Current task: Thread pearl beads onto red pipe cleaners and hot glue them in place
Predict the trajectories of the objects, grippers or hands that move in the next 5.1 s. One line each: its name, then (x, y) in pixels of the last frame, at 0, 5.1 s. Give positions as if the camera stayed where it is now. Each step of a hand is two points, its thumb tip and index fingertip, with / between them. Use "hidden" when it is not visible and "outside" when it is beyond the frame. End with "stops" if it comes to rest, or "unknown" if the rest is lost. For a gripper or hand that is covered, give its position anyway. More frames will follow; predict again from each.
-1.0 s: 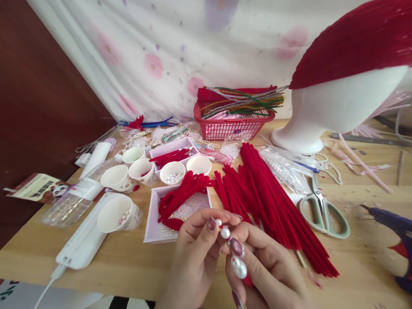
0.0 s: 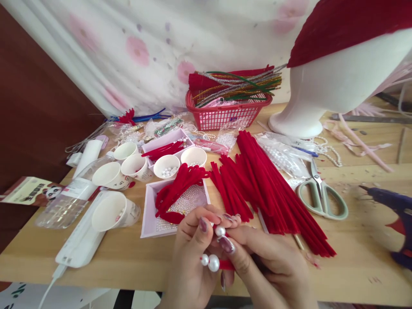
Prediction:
red pipe cleaners tipped with white pearls: (219, 254) (218, 264)
left hand: (208, 214)/(216, 226) (216, 240)/(203, 213)
right hand: (219, 238)/(217, 275) (211, 236)/(217, 259)

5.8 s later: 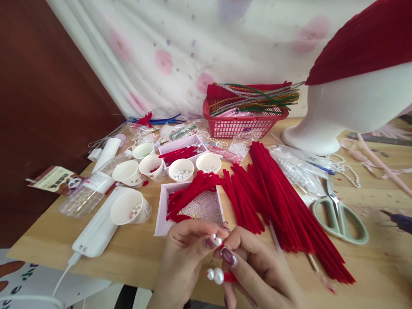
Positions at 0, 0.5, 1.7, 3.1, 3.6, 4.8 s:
red pipe cleaners tipped with white pearls: (221, 265) (229, 270) (230, 240) (231, 242) (228, 245) (215, 242)
left hand: (218, 233)/(212, 234) (224, 235)/(220, 233) (229, 231)/(230, 211) (229, 224)/(225, 219) (237, 227)/(232, 215) (245, 240)/(230, 230)
right hand: (224, 246)/(218, 263) (229, 252)/(224, 276) (238, 236)/(228, 241) (233, 241)/(222, 247) (228, 247)/(215, 254) (229, 247)/(211, 256)

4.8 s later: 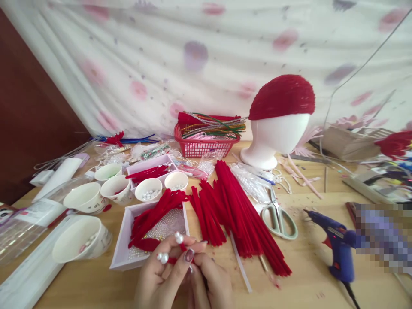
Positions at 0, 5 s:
right hand: (190, 260)/(174, 277) (341, 212)/(352, 207)

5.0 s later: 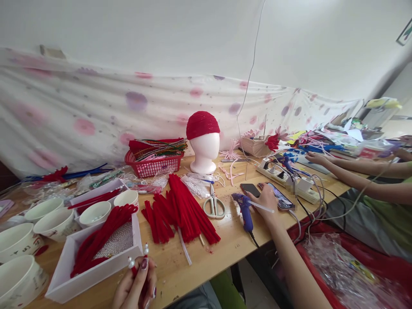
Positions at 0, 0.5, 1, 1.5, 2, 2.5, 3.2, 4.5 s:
right hand: (251, 189)/(256, 184) (251, 185)/(253, 179) (263, 182)/(266, 176) (262, 181)/(264, 174) (262, 185)/(265, 179) (259, 188)/(261, 183) (266, 185)/(271, 180) (254, 194)/(261, 190)

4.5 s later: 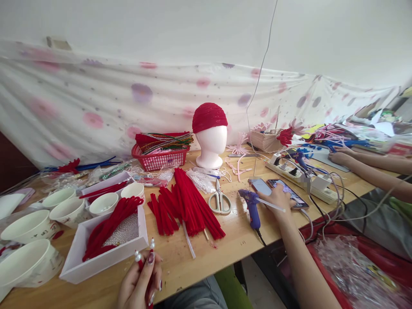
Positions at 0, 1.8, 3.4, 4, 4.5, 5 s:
red pipe cleaners tipped with white pearls: (145, 266) (146, 266) (159, 258) (160, 240) (157, 242) (153, 235)
left hand: (154, 255)/(159, 262) (156, 254)/(158, 263) (155, 246)/(168, 251) (159, 236)/(170, 254) (159, 239)/(173, 245) unknown

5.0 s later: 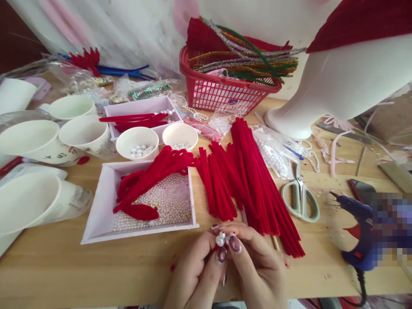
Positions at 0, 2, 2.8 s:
right hand: (230, 237)/(222, 231) (234, 240)/(225, 228) (242, 252)/(234, 233)

